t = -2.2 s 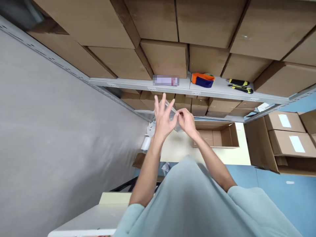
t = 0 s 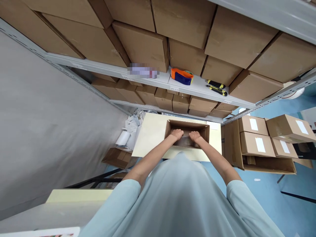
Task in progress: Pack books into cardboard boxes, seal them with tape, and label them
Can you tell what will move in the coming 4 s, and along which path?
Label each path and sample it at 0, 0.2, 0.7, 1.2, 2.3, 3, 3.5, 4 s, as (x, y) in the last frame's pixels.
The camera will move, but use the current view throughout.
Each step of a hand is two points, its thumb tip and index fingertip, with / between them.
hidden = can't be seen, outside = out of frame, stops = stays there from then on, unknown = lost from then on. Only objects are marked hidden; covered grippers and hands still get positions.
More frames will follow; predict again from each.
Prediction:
orange and blue tape dispenser: (182, 76) (182, 76) (182, 76) (182, 76) (182, 76) (182, 76) (182, 76) (175, 74)
left hand: (182, 138)/(181, 136) (180, 137)/(181, 136) (168, 137)/(163, 131) (179, 146)/(176, 139) (172, 132)/(172, 129) (171, 132)/(171, 129) (169, 124)/(171, 122) (177, 78)/(180, 75)

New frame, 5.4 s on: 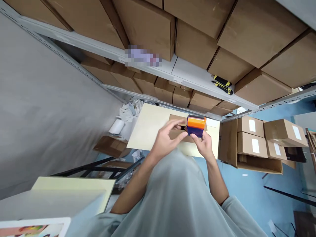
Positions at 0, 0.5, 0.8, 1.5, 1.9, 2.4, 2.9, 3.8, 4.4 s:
orange and blue tape dispenser: (196, 126) (194, 132) (194, 136) (207, 137) (203, 125) (199, 129) (196, 130) (193, 131) (217, 136)
left hand: (186, 131)/(185, 123) (185, 128)/(185, 122) (179, 130)/(179, 132) (159, 126)/(159, 130) (160, 122)/(160, 126) (161, 123)/(160, 126) (168, 125)/(166, 127) (171, 125)/(168, 126) (171, 125)/(168, 126)
right hand: (191, 134)/(189, 130) (191, 142)/(192, 141) (190, 145)/(191, 144) (201, 142)/(207, 142) (194, 124)/(204, 127) (191, 127)/(199, 130) (188, 128)/(198, 130) (191, 132)/(199, 133) (221, 135)/(223, 135)

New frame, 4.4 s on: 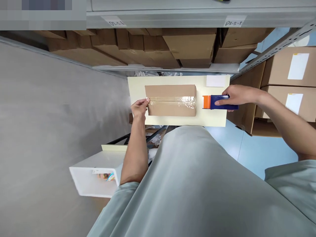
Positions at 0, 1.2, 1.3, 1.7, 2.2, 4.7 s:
cardboard box with white label: (171, 101) (171, 101) (171, 101) (171, 101) (173, 102) (165, 85)
orange and blue tape dispenser: (218, 102) (207, 85) (199, 72) outside outside outside
left hand: (150, 98)/(147, 101) (172, 95)/(173, 91) (185, 89)/(187, 82) outside (134, 71)/(135, 64) (140, 100)/(139, 91)
right hand: (215, 104)/(223, 102) (209, 92)/(213, 90) (203, 84)/(204, 77) outside outside (173, 106)/(181, 91)

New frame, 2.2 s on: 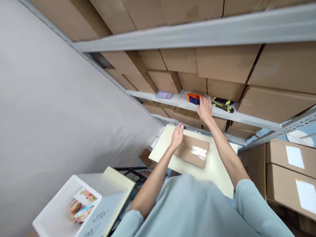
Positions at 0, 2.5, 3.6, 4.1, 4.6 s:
cardboard box with white label: (192, 150) (190, 137) (182, 140) stops
orange and blue tape dispenser: (194, 99) (196, 99) (193, 99) (193, 100) (179, 141)
left hand: (182, 126)/(183, 123) (171, 141)/(173, 135) (176, 111)/(178, 100) (174, 120)/(176, 114) (165, 147)/(165, 147)
right hand: (199, 107)/(201, 99) (191, 152)/(200, 144) (187, 102)/(193, 97) (188, 107)/(191, 103) (164, 145)/(170, 143)

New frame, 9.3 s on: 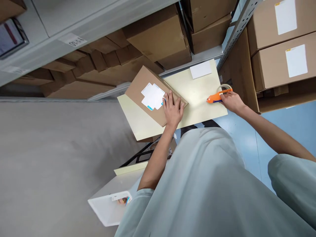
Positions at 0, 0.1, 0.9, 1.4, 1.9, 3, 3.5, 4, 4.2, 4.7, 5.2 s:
cardboard box with white label: (155, 96) (157, 97) (168, 104) (170, 106) (175, 109) (172, 119) (164, 118) (154, 103) (154, 104) (162, 107) (164, 107)
orange and blue tape dispenser: (219, 96) (214, 91) (191, 112) (196, 112) (213, 121) (208, 98) (204, 95) (203, 100) (201, 101) (196, 107) (223, 85)
left hand: (185, 104)/(182, 96) (185, 107)/(183, 99) (178, 129)/(180, 119) (195, 95)/(195, 90) (197, 94)/(200, 91) (198, 124)/(203, 122) (186, 113)/(183, 103) (180, 114)/(180, 110) (175, 91)/(169, 85) (187, 101)/(187, 95) (190, 107)/(191, 100)
right hand: (219, 101)/(222, 99) (215, 96)/(217, 93) (198, 112)/(194, 111) (201, 114)/(199, 114) (222, 121)/(218, 121) (213, 101)/(212, 99) (205, 101)/(209, 96) (206, 104)/(207, 101) (205, 105)/(205, 102) (203, 107)/(200, 105) (224, 81)/(224, 84)

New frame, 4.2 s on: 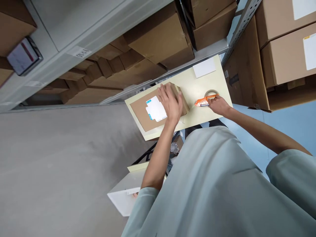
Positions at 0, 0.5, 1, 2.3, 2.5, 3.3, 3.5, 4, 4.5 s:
cardboard box with white label: (159, 107) (166, 109) (168, 109) (154, 127) (154, 127) (171, 105) (173, 105) (172, 107) (171, 108)
orange and blue tape dispenser: (206, 100) (201, 106) (229, 82) outside outside (66, 10) stops
left hand: (179, 93)/(172, 87) (191, 102)/(191, 95) (194, 108)/(195, 101) (62, 43)/outside (113, 82)/(93, 59) (190, 105)/(187, 98) (191, 106)/(186, 98) stops
right hand: (210, 105)/(210, 101) (208, 107)/(205, 105) (230, 78)/(230, 81) outside outside (204, 102)/(201, 101) (199, 101)/(194, 99) (188, 88)/(181, 98) (192, 87)/(186, 96)

